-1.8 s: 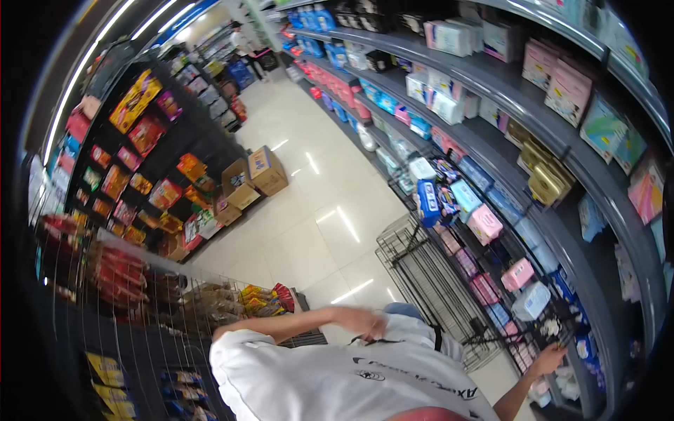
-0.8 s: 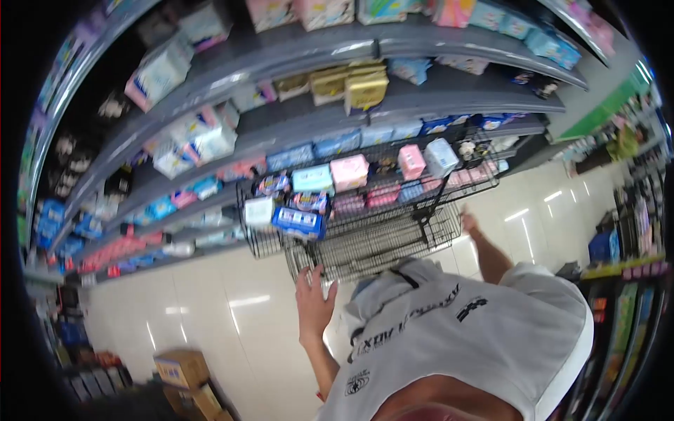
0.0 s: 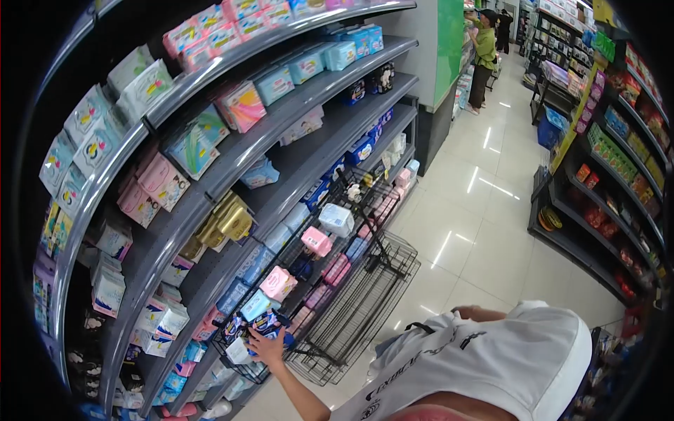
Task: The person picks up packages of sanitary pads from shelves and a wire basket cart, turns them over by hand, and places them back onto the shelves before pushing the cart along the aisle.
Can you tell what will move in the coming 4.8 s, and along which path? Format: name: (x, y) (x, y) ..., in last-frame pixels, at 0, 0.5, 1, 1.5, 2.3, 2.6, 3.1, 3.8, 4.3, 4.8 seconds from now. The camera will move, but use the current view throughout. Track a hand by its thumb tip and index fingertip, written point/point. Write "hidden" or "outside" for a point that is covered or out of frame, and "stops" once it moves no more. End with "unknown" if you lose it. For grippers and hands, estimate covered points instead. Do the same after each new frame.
blue sanitary pad pack with white cloud logo: (280, 336) (274, 342) (274, 345) (341, 326) (398, 296) (452, 296) (429, 270) (387, 248) (380, 237) (430, 185)
left hand: (285, 330)/(249, 328) (272, 336)/(240, 340) (276, 346)/(258, 346) (318, 346)/(332, 322) (376, 291)/(388, 284) (453, 314)/(443, 292) (437, 287)/(424, 276) (374, 257)/(372, 250) (350, 235)/(368, 227) (429, 182)/(412, 171)
right hand: (451, 320)/(451, 318) (479, 314)/(479, 314) (475, 339)/(475, 339) (412, 286)/(413, 284) (416, 287)/(402, 288) (465, 285)/(451, 282) (443, 279)/(435, 264) (398, 260)/(397, 245) (397, 219)/(386, 223) (447, 180)/(436, 186)

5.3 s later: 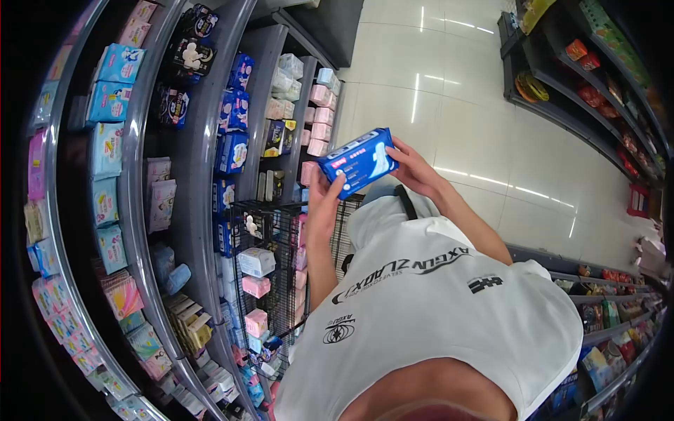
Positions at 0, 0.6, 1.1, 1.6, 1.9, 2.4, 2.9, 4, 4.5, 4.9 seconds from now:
blue sanitary pad pack with white cloud logo: (358, 162) (292, 103) (266, 96) (290, 97) (281, 107) (249, 129) (230, 165) hidden (237, 194) (231, 194)
left hand: (341, 175)/(328, 159) (280, 112)/(295, 108) (256, 101)/(275, 96) (291, 119)/(295, 122) (289, 126)/(278, 136) (264, 143)/(250, 149) (236, 184)/(224, 189) (239, 178)/(235, 190) (243, 173)/(236, 185) (287, 109)/(277, 108)
right hand: (389, 147)/(378, 136) (319, 86)/(313, 90) (270, 90)/(271, 93) (289, 80)/(297, 92) (291, 94)/(300, 103) (271, 122)/(262, 117) (245, 161)/(230, 153) (247, 171)/(229, 172) (369, 80)/(370, 76) (451, 117)/(455, 117)

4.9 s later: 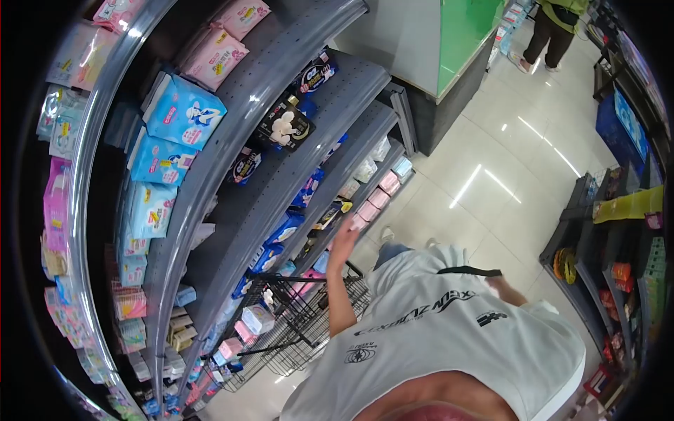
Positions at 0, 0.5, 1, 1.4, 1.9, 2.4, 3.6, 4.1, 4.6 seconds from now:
left hand: (353, 230)/(345, 216) (373, 289)/(369, 277) (350, 319)/(348, 313) (378, 361)/(382, 361) (389, 372)/(391, 371) (355, 371)/(355, 368) (360, 363)/(361, 360) (368, 367)/(366, 363) (361, 376)/(359, 373)
right hand: (482, 279)/(485, 278) (471, 261)/(474, 257) (432, 281)/(431, 275) (438, 286)/(437, 283) (455, 314)/(454, 311) (401, 315)/(401, 316) (404, 308)/(405, 308) (413, 308)/(415, 305) (402, 318)/(402, 314)

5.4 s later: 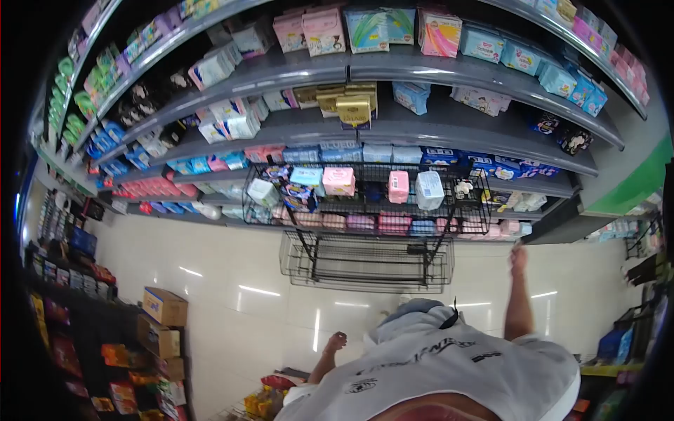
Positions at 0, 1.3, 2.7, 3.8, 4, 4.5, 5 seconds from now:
left hand: (344, 335)/(347, 333) (304, 210)/(289, 198) (307, 196)/(294, 189) (310, 197)/(293, 188) (310, 197)/(292, 189) (311, 199)/(295, 191) (306, 199)/(298, 191)
right hand: (517, 246)/(513, 246) (491, 199)/(492, 194) (488, 191)/(490, 190) (488, 183)/(494, 187) (487, 181)/(493, 187) (484, 185)/(488, 189) (483, 182)/(486, 188)

